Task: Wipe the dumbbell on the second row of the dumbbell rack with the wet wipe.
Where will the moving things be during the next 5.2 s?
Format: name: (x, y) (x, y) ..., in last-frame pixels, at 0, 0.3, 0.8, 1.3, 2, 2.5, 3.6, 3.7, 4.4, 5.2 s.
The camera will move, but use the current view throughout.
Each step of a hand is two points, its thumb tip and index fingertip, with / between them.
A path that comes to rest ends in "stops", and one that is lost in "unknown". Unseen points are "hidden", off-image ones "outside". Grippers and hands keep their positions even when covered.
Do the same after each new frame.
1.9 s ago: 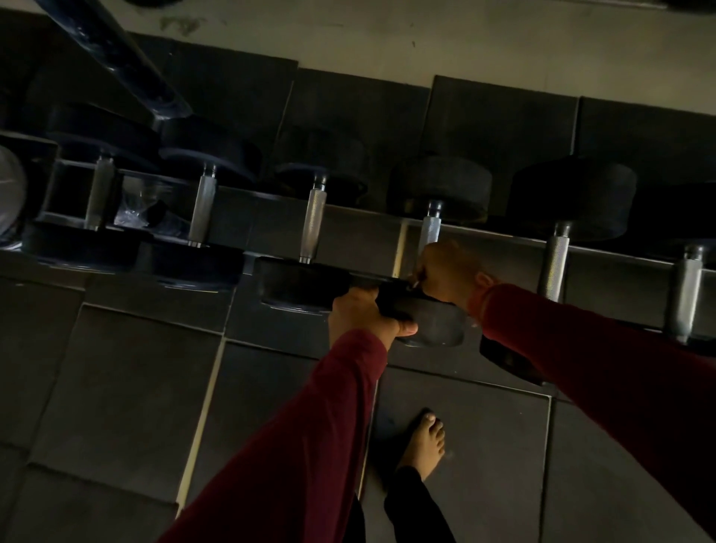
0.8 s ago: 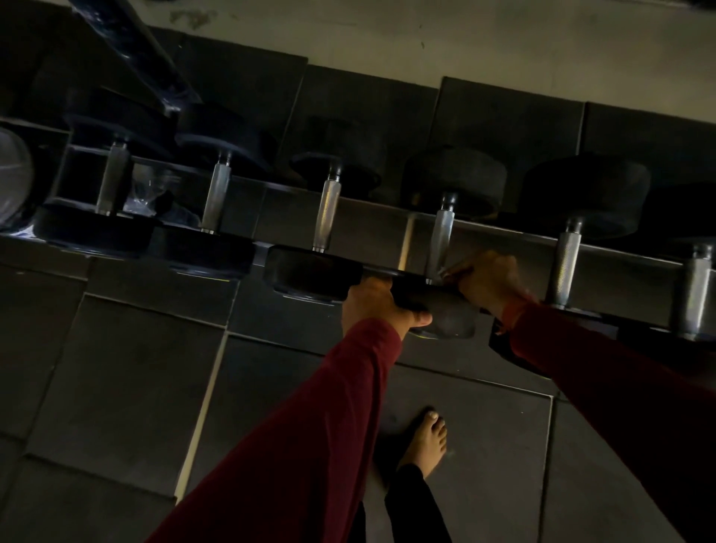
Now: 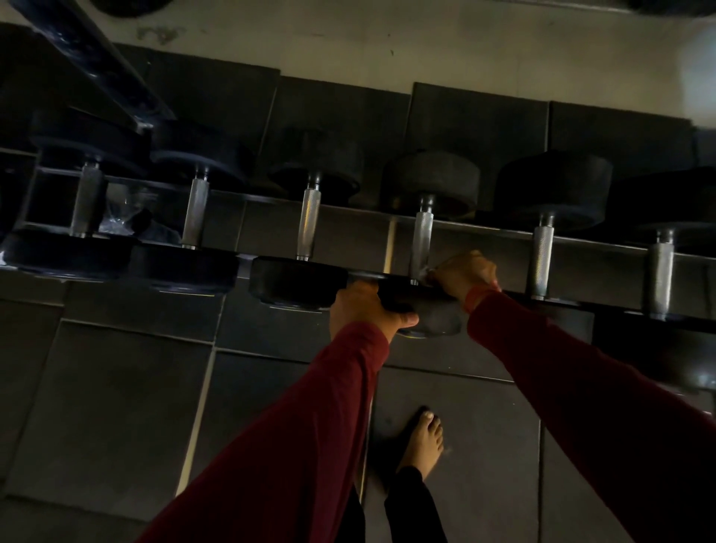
small white wet wipe: (426, 274) (430, 276) (428, 268) (421, 272) (433, 213) (435, 216) (412, 210) (408, 211) (423, 211) (430, 264)
right hand: (421, 265)/(439, 273) (430, 272)/(442, 278) (436, 263)/(441, 263) (425, 273)/(427, 268) (438, 214)/(443, 215) (437, 210)/(440, 213) (420, 214)/(418, 208) (417, 214)/(415, 208) (425, 210)/(427, 208) (434, 265)/(434, 264)

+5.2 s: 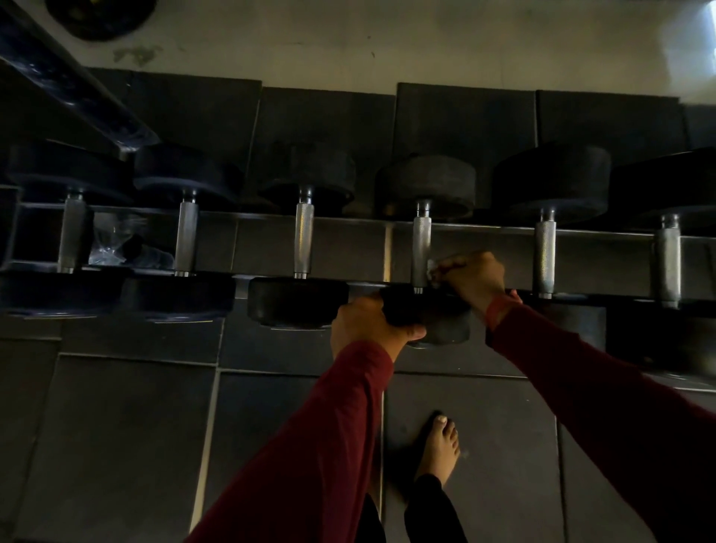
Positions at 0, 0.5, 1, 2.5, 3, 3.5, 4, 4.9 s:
small white wet wipe: (432, 270) (426, 252) (426, 255) (407, 245) (414, 260) (421, 275) (565, 259) (538, 288)
left hand: (427, 327)/(397, 310) (425, 326)/(395, 309) (426, 327)/(394, 308) (427, 326)/(392, 312) (428, 327)/(394, 312) (425, 326)/(391, 313) (542, 324)/(521, 293) (560, 339)/(513, 295)
right hand: (436, 271)/(435, 270) (431, 248)/(435, 243) (427, 250)/(433, 249) (416, 242)/(414, 246) unknown

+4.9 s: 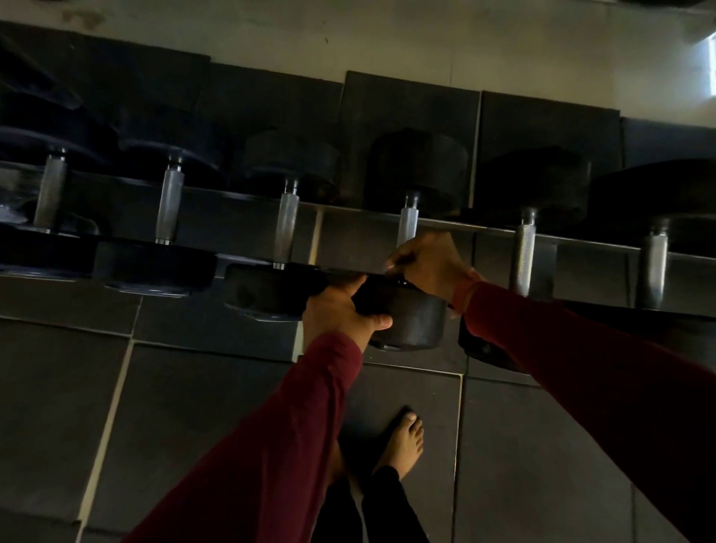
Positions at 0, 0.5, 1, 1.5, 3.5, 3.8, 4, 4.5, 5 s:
small white wet wipe: (394, 272) (410, 276) (424, 280) (415, 268) hidden (419, 211) (413, 209) (393, 208) (418, 211)
right hand: (394, 271)/(391, 263) (408, 272)/(401, 271) (421, 275)/(413, 274) (417, 263)/(423, 268) unknown

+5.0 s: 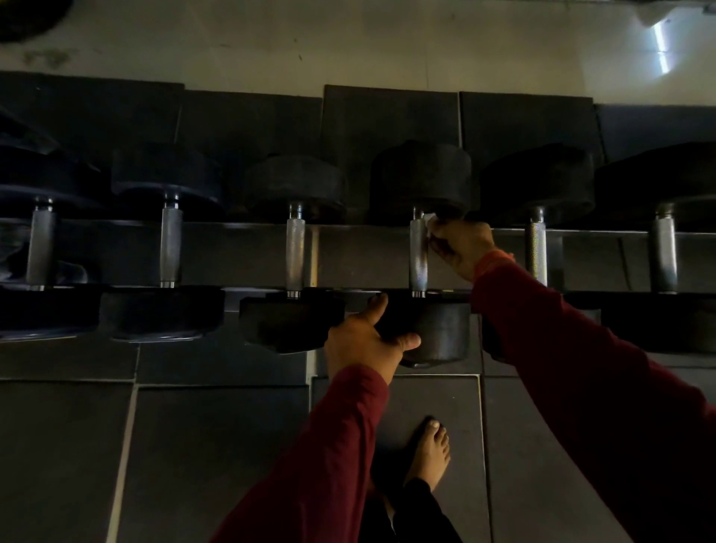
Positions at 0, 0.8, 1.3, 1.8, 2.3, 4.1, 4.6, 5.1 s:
small white wet wipe: (428, 222) (429, 249) (416, 270) (412, 270) (409, 269) (529, 287) (539, 291) (550, 295)
left hand: (418, 334)/(382, 294) (417, 335)/(381, 296) (419, 336)/(381, 297) (420, 335)/(381, 294) (419, 335)/(381, 294) (582, 342)/(529, 318) (584, 340)/(533, 322) (586, 342)/(536, 324)
right hand: (430, 225)/(436, 220) (433, 240)/(442, 245) (419, 266)/(416, 264) unknown

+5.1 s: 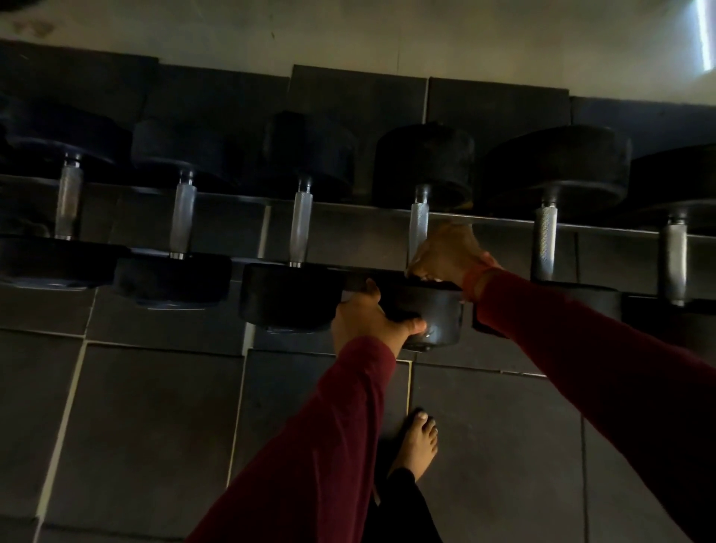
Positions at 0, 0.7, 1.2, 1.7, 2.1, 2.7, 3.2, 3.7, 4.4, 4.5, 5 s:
small white wet wipe: (414, 273) hidden hidden (416, 265) (424, 210) (426, 204) (425, 205) (407, 203) (428, 207) (430, 212) (428, 218)
left hand: (425, 319)/(388, 299) (427, 320)/(391, 301) (426, 319)/(389, 302) (425, 319)/(388, 301) (426, 317)/(382, 295) (424, 313)/(378, 285) (424, 314)/(379, 290) (423, 312)/(378, 289) (422, 313)/(374, 279) stops
right hand: (427, 269)/(427, 255) (425, 268)/(427, 266) (429, 262)/(430, 259) (413, 264)/(418, 258) (427, 204)/(435, 206) (429, 199)/(439, 206) (430, 199)/(439, 203) (417, 204)/(414, 204) (427, 210)/(436, 212) (430, 216)/(434, 209) (433, 219)/(433, 210)

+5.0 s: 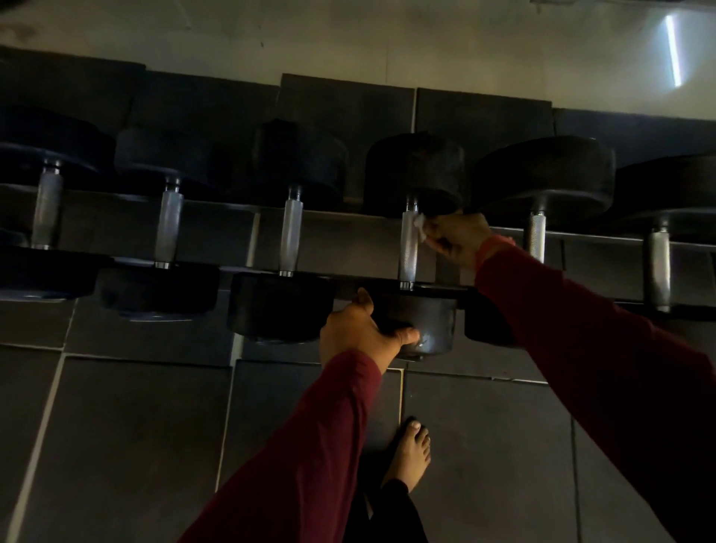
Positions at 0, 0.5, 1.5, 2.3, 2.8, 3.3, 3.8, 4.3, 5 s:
small white wet wipe: (420, 226) (420, 254) (399, 254) (439, 248) (544, 277) (519, 279) (529, 277) (538, 274) (545, 280)
left hand: (416, 321)/(365, 288) (416, 324)/(374, 299) (416, 325)/(364, 290) (419, 320)/(395, 288) (545, 312)/(490, 288) (546, 315)/(488, 289) (546, 314)/(489, 287) (546, 312)/(488, 286) (550, 314)/(497, 292)
right hand: (424, 227)/(424, 219) (420, 248)/(418, 246) (408, 242)/(401, 242) (435, 243)/(431, 236) (545, 277)/(537, 270) (520, 270)/(523, 259) (536, 268)/(539, 266) (542, 286)/(544, 274) (540, 282)/(543, 271)

